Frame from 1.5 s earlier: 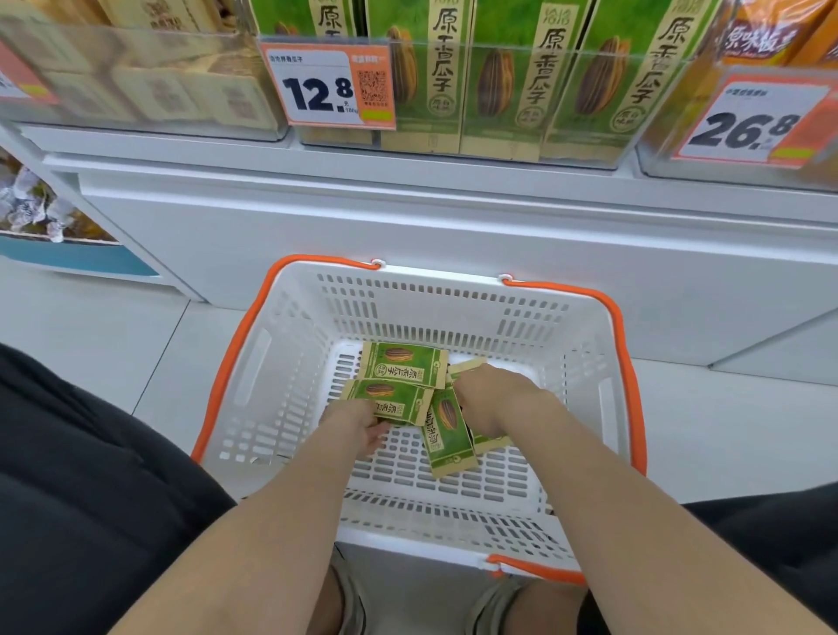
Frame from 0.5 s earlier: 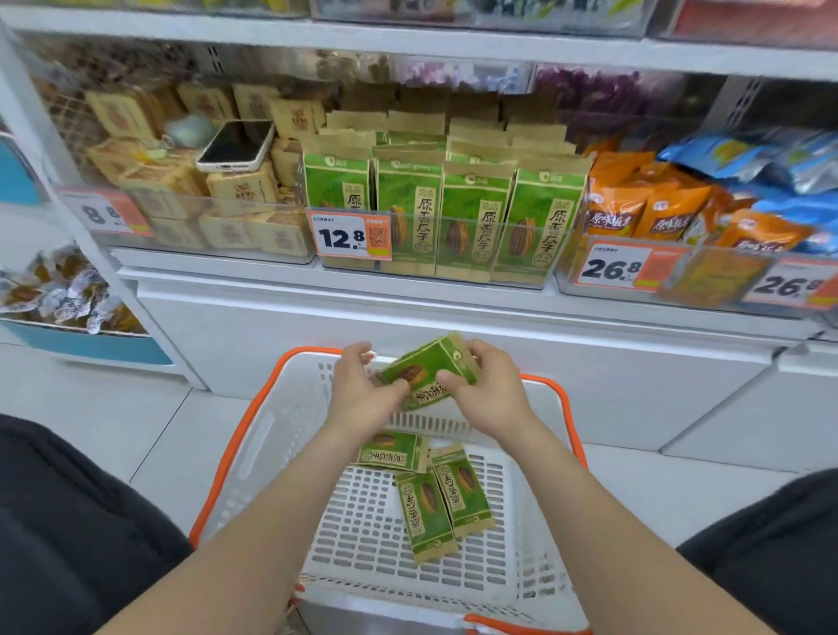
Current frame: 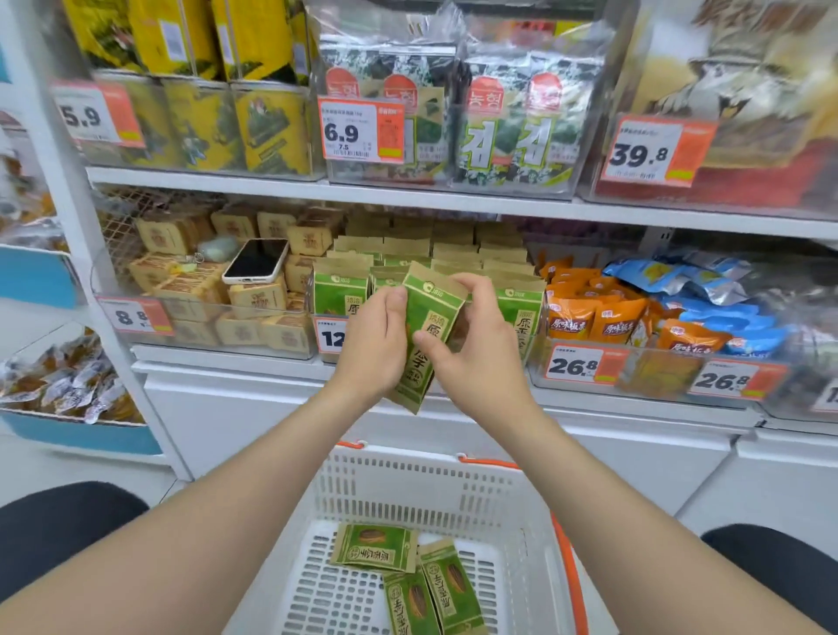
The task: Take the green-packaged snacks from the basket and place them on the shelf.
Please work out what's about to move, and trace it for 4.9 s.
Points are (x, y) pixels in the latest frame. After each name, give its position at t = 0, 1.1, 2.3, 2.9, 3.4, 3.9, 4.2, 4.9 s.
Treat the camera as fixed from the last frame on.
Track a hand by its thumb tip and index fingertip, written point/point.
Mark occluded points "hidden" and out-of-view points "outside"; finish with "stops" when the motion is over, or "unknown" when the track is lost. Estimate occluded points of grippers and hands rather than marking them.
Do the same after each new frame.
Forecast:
green sunflower seed packet: (427, 334) (400, 274) (387, 296) (394, 296) hidden hidden hidden hidden
left hand: (396, 288)/(409, 320) (362, 262)/(382, 277) (380, 242)/(388, 251) (382, 309)/(379, 246) (411, 312)/(404, 245) (434, 312)/(407, 249) (437, 316)/(417, 281) (439, 513)/(434, 523)
right hand: (414, 337)/(444, 286) (403, 280)/(392, 239) (392, 297)/(403, 279) (399, 304)/(412, 244) (432, 246)/(455, 265) (444, 254)/(456, 269) (443, 265)/(441, 265) (511, 538)/(512, 548)

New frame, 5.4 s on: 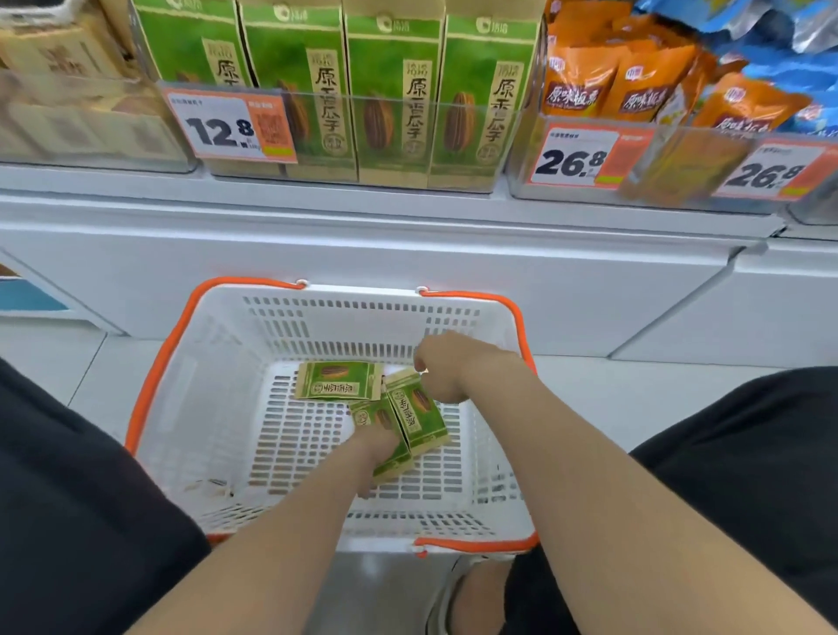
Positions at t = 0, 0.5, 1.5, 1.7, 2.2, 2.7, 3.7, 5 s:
green sunflower seed packet: (381, 436) (381, 420) (346, 205) (317, 108) outside outside (193, 34) (185, 63)
left hand: (396, 443)/(377, 450) (378, 416)/(351, 412) (280, 110)/(298, 209) outside/(258, 89) (183, 36)/outside (177, 24)/outside outside outside
right hand: (438, 382)/(422, 370) (433, 367)/(418, 362) (323, 154)/(354, 156) (276, 79)/(331, 4) outside outside (150, 1)/outside (194, 34)/(179, 19)

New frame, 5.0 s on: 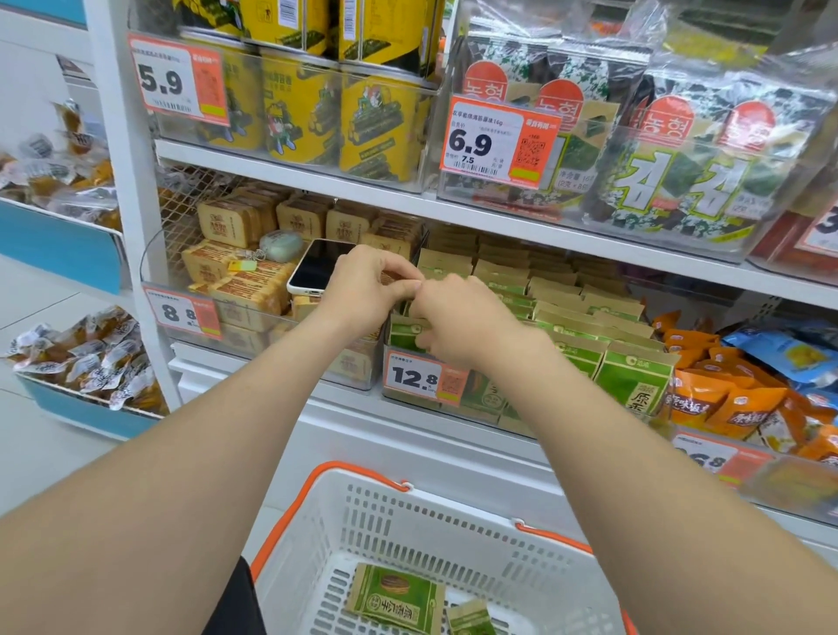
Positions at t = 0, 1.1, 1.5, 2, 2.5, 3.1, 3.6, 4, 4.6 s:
green sunflower seed packet: (470, 621) (470, 621) (470, 621) (470, 621) (470, 621) outside (480, 560) (548, 404) (549, 280)
left hand: (420, 286)/(429, 285) (475, 292)/(451, 267) (470, 296)/(445, 289) (476, 359)/(486, 335) (410, 592)/(408, 597) (419, 578)/(428, 592) (491, 525)/(467, 525) (531, 363)/(501, 399) (486, 295)/(483, 300)
right hand: (427, 327)/(423, 321) (514, 286)/(521, 273) (508, 294)/(502, 312) (531, 399)/(521, 407) outside outside/(506, 625) (476, 598)/(470, 511) (535, 406)/(548, 383) (551, 281)/(553, 246)

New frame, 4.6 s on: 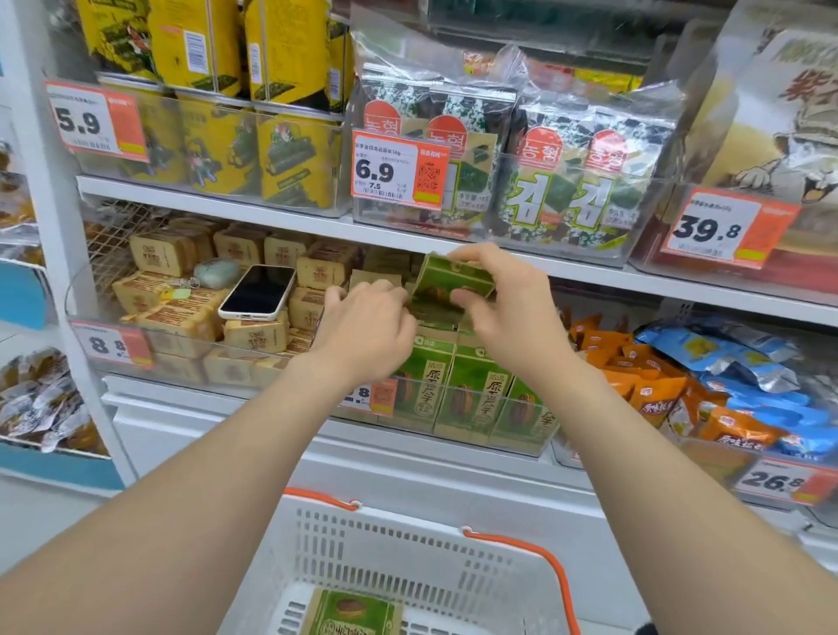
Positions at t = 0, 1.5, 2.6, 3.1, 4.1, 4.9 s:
green sunflower seed packet: (448, 291) (432, 302) (425, 310) (434, 316) stops
green sunflower seed packet: (354, 614) (354, 614) (354, 614) (354, 614) (365, 621) (431, 602)
left hand: (404, 308)/(407, 314) (411, 318)/(417, 318) (399, 280)/(415, 268) (405, 370)/(419, 352) outside/(373, 611) (439, 614)/(418, 571)
right hand: (458, 292)/(455, 260) (460, 294)/(446, 278) (460, 308)/(434, 291) (434, 426)/(439, 439) (459, 599)/(452, 602) (465, 578)/(462, 580)

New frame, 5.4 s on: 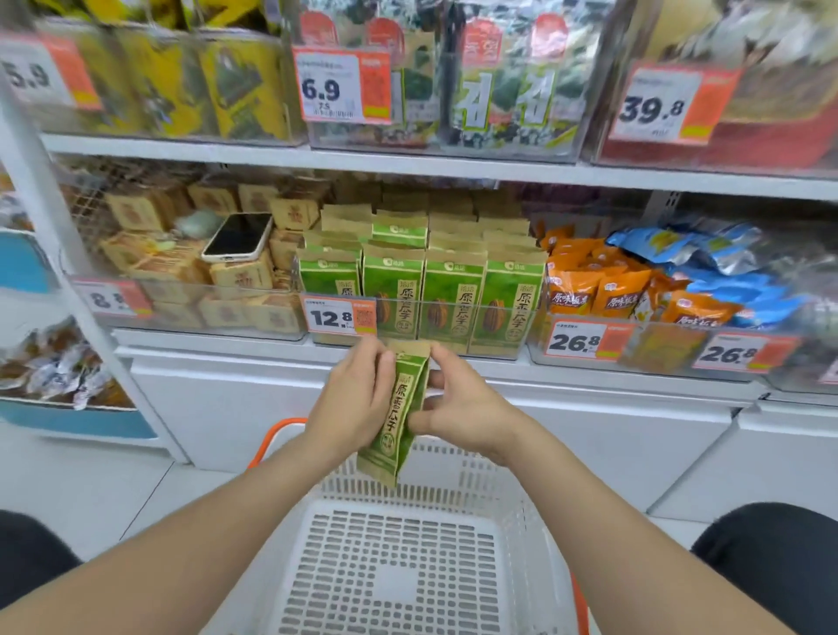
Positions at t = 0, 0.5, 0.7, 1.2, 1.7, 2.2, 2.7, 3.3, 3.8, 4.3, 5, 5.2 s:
green sunflower seed packet: (397, 412) (381, 276) (389, 248) (356, 159) (341, 164) (331, 201) (321, 206) (322, 221) (330, 239) (352, 216) (363, 221) (360, 220)
left hand: (388, 352)/(384, 369) (358, 211)/(358, 215) (348, 173)/(345, 180) (310, 215)/(312, 254) (317, 234)/(322, 236) (314, 232)/(322, 229) (311, 228)/(318, 225) (311, 230)/(320, 228) (310, 230)/(320, 227) (337, 196)/(336, 215) (350, 220)/(351, 218) (345, 212)/(351, 210)
right hand: (410, 425)/(394, 363) (409, 247)/(408, 203) (395, 200)/(410, 176) (373, 156)/(376, 119) (357, 159)/(365, 130) (343, 203)/(343, 177) (333, 208)/(316, 174) (344, 220)/(341, 221) (338, 221)/(326, 212) (421, 223)/(401, 213) (393, 247)/(399, 234) (395, 247)/(397, 223)

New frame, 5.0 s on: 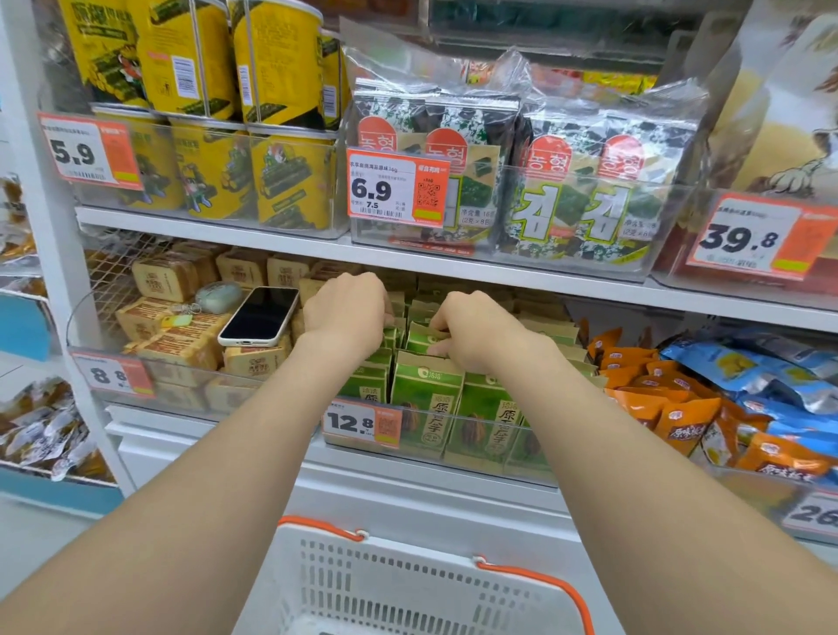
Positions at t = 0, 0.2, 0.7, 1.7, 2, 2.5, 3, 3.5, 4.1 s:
green sunflower seed packet: (395, 314) (393, 313) (389, 308) (388, 302) (377, 306) (377, 306) (377, 306) (377, 306) hidden
left hand: (383, 315)/(384, 311) (379, 306)/(385, 304) (376, 317)/(376, 342) (385, 317)/(389, 322) (390, 326)/(382, 363) (399, 326)/(403, 308) (485, 351)/(460, 323) (495, 356)/(441, 338) (410, 334)/(391, 313)
right hand: (428, 351)/(435, 335) (431, 351)/(433, 321) (410, 343)/(425, 314) (441, 332)/(428, 322) (430, 332)/(426, 335) (418, 331)/(430, 337) (528, 328)/(531, 348) (506, 338)/(504, 319) (419, 348)/(424, 315)

